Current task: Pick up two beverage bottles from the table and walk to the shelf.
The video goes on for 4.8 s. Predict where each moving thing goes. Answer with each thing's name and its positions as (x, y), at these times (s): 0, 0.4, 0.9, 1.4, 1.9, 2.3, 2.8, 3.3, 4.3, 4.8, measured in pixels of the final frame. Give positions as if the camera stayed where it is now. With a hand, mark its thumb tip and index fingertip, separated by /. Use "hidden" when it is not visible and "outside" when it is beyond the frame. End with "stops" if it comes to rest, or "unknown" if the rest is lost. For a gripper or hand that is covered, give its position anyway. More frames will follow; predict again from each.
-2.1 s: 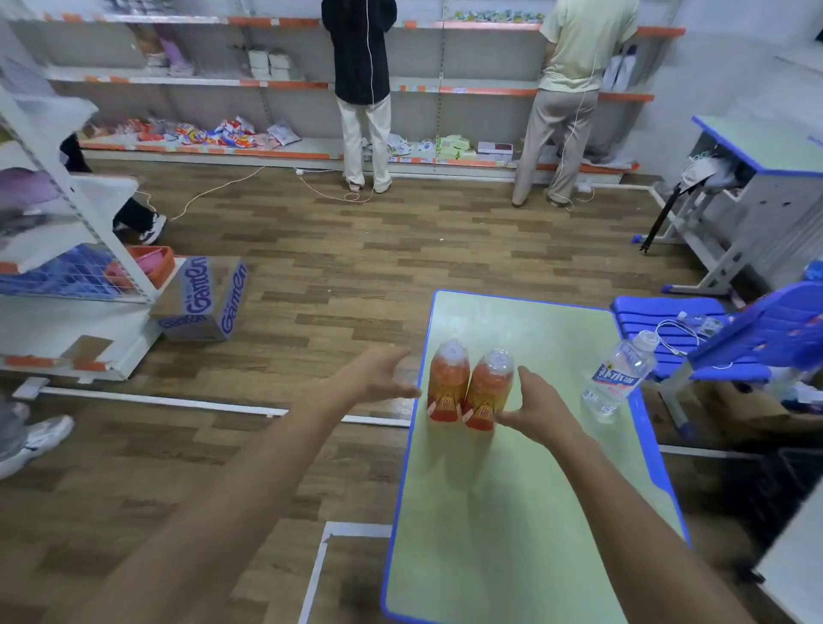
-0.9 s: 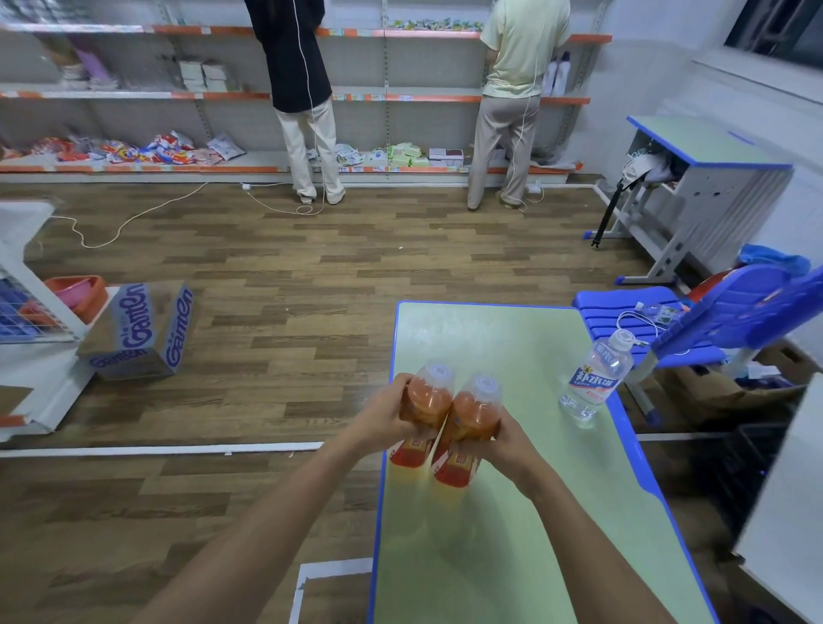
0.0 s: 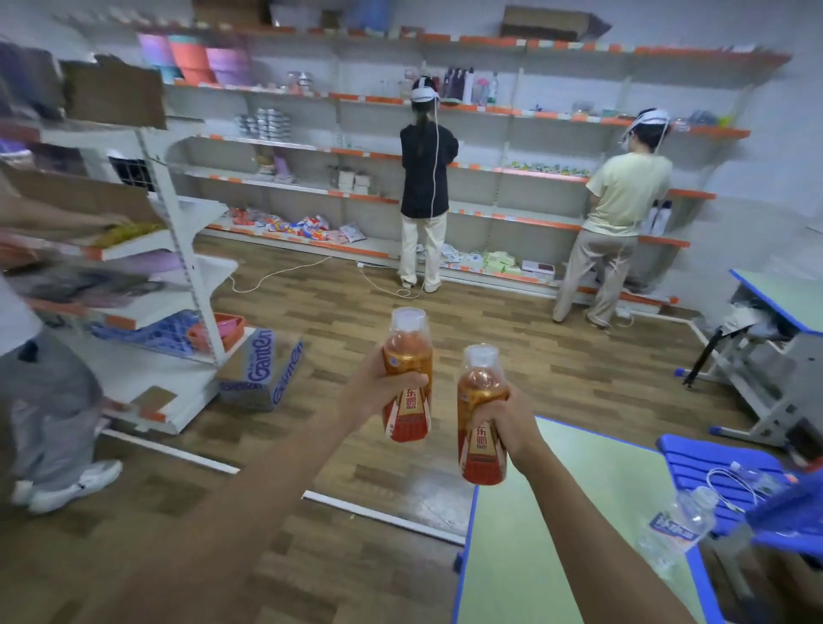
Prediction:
orange drink bottle with red and yellow label: (408, 376) (196, 391) outside outside outside outside hidden outside outside hidden
orange drink bottle with red and yellow label: (482, 414) (317, 381) outside outside outside outside outside outside outside hidden
left hand: (414, 383)/(414, 359) (214, 384)/(200, 361) outside outside outside outside outside outside outside unknown
right hand: (469, 427)/(463, 401) (278, 385)/(290, 363) outside outside outside outside outside outside outside unknown

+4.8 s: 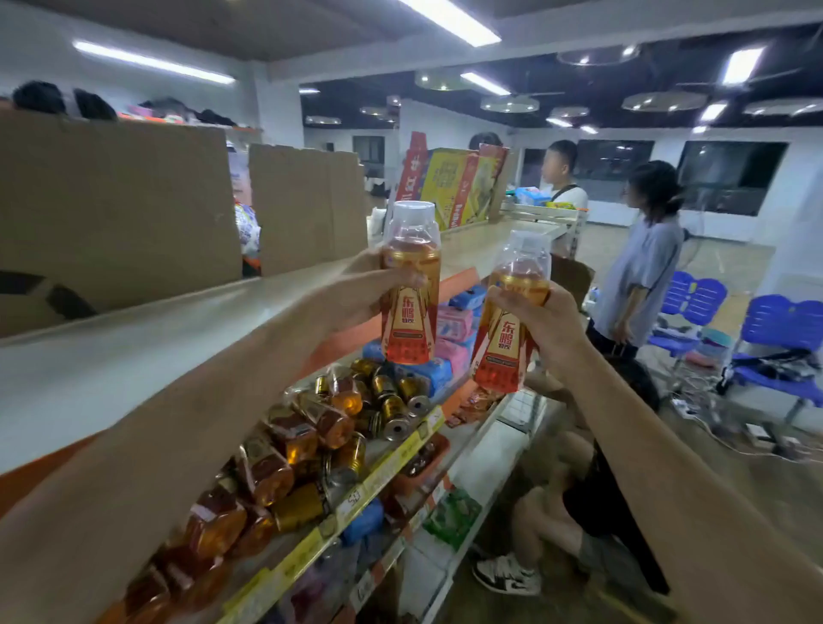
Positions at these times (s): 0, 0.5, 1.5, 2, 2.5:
orange drink bottle with red and yellow label: (410, 284) (192, 244) outside outside outside
orange drink bottle with red and yellow label: (512, 310) (311, 239) (29, 272) (32, 273) (18, 268)
left hand: (421, 288)/(426, 259) (207, 255)/(206, 232) outside outside outside
right hand: (484, 292)/(489, 289) (289, 231)/(291, 222) outside (19, 307)/(32, 269) (0, 301)/(19, 267)

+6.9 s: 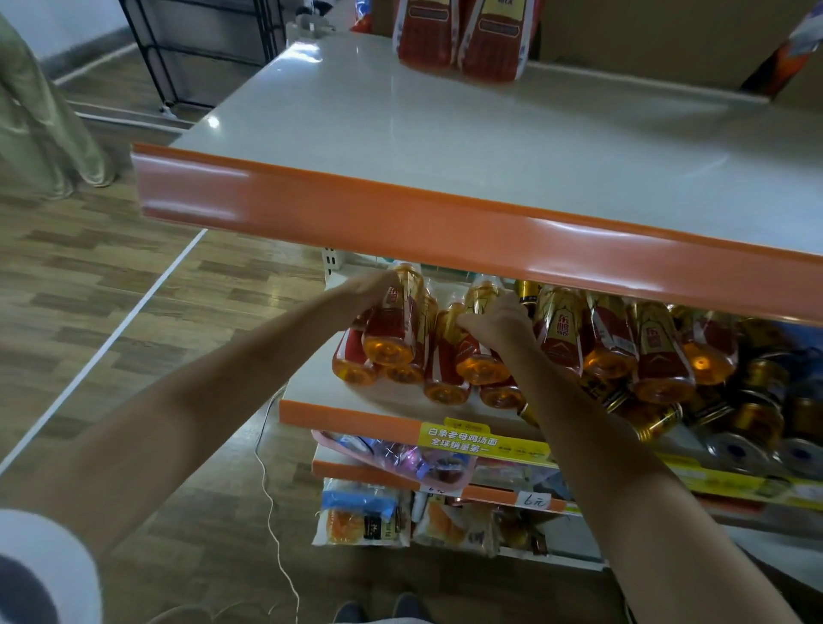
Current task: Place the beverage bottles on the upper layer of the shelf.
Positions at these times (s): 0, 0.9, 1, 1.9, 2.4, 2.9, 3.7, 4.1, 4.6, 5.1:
orange drink bottle with red and yellow label: (395, 318) (423, 324) (421, 325) (431, 396) (602, 519) hidden outside outside outside outside
orange drink bottle with red and yellow label: (482, 335) (480, 331) (478, 332) (514, 424) (769, 567) hidden outside outside outside outside
left hand: (418, 278)/(418, 286) (446, 284)/(448, 290) (448, 283)/(446, 291) (462, 383)/(468, 352) (616, 488)/(604, 410) outside outside outside outside (620, 41)/outside
right hand: (451, 321)/(493, 316) (459, 315)/(470, 317) (457, 317)/(464, 317) (479, 420)/(477, 379) (666, 520)/(657, 461) outside outside (741, 9)/outside (688, 42)/outside (663, 92)/(702, 28)

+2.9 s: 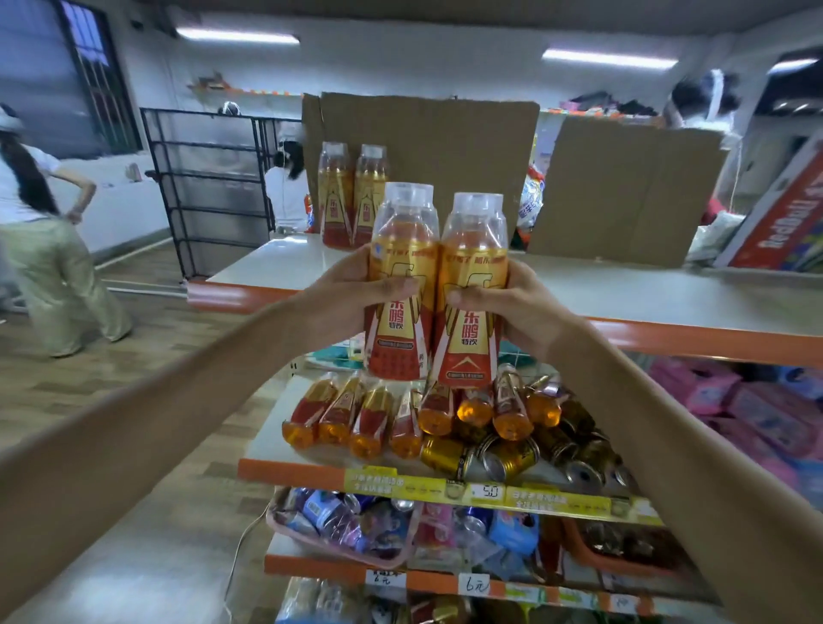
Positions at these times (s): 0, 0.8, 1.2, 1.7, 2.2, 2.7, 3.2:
orange drink bottle with red and yellow label: (401, 283) (396, 194) (413, 215) (414, 211) (411, 209) (410, 205) (411, 200)
orange drink bottle with red and yellow label: (468, 291) (462, 207) (460, 218) (454, 212) (452, 211) (447, 207) (446, 203)
left hand: (416, 287)/(425, 265) (404, 189)/(404, 172) (424, 206)/(419, 193) (430, 216)/(399, 196) (415, 234)/(396, 205) (401, 223)/(398, 211) (394, 216)/(398, 220)
right hand: (450, 299)/(445, 272) (439, 212)/(453, 199) (441, 224)/(455, 208) (437, 234)/(452, 210) (445, 252)/(461, 227) (440, 244)/(457, 222) (436, 241)/(461, 219)

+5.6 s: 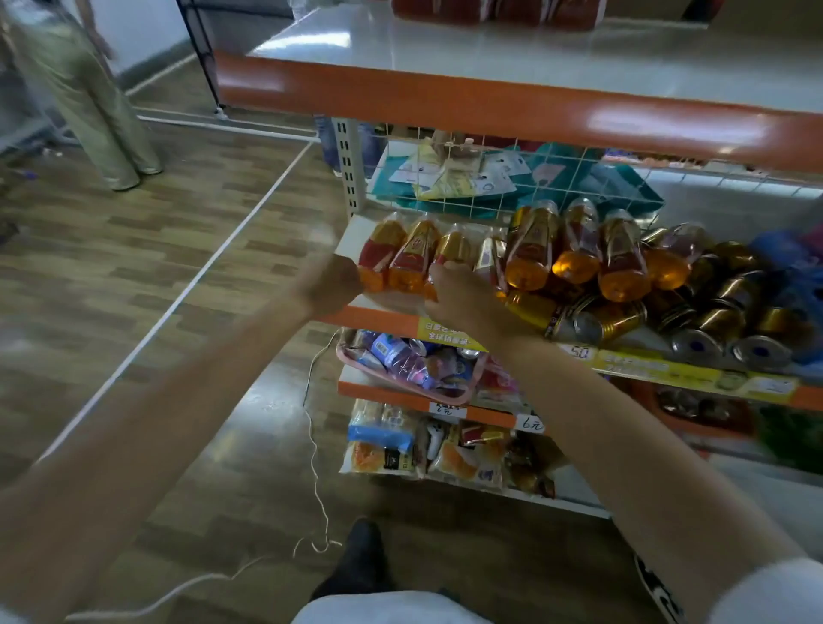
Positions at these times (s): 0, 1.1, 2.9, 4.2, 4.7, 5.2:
orange drink bottle with red and yellow label: (381, 252) (365, 246) (354, 240) (347, 228) (342, 223) (340, 223)
orange drink bottle with red and yellow label: (414, 253) (409, 248) (389, 236) (393, 230) (391, 229) (391, 236)
left hand: (355, 277)/(351, 286) (361, 240)/(358, 241) (349, 236)/(347, 223) (358, 254)/(354, 229) (357, 240)/(353, 233) (355, 237)/(355, 231)
right hand: (423, 297)/(434, 281) (397, 246)/(417, 242) (372, 239)/(392, 229) (370, 250)/(406, 215) (360, 240)/(394, 219) (364, 238)/(398, 222)

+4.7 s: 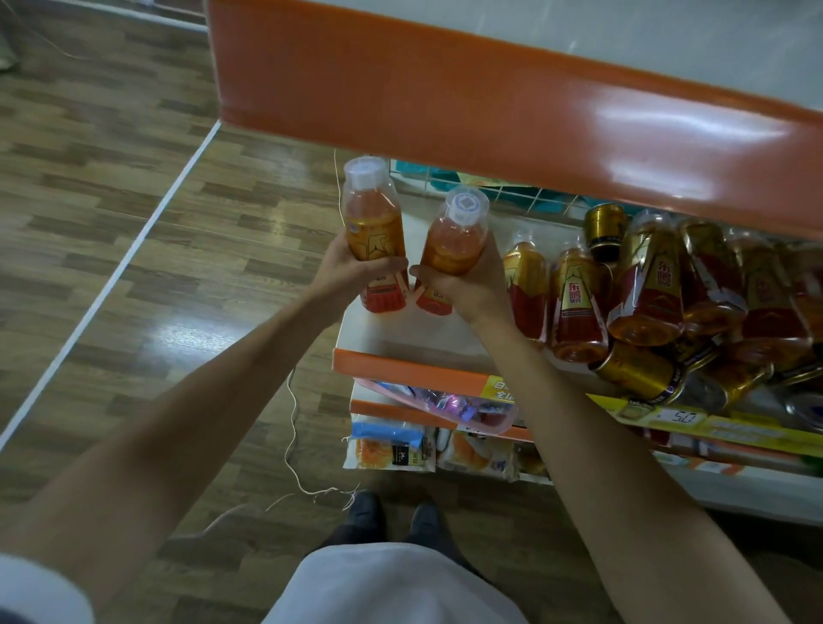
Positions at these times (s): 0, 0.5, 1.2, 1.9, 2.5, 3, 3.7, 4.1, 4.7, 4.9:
orange drink bottle with red and yellow label: (375, 235) (385, 253) (484, 406) outside hidden hidden outside outside outside outside
orange drink bottle with red and yellow label: (451, 251) (459, 273) (595, 412) outside hidden hidden outside outside outside outside
left hand: (405, 271)/(389, 248) (416, 284)/(406, 261) (547, 460)/(489, 356) unknown
right hand: (411, 273)/(454, 235) (424, 280)/(470, 250) (547, 428)/(595, 359) outside unknown

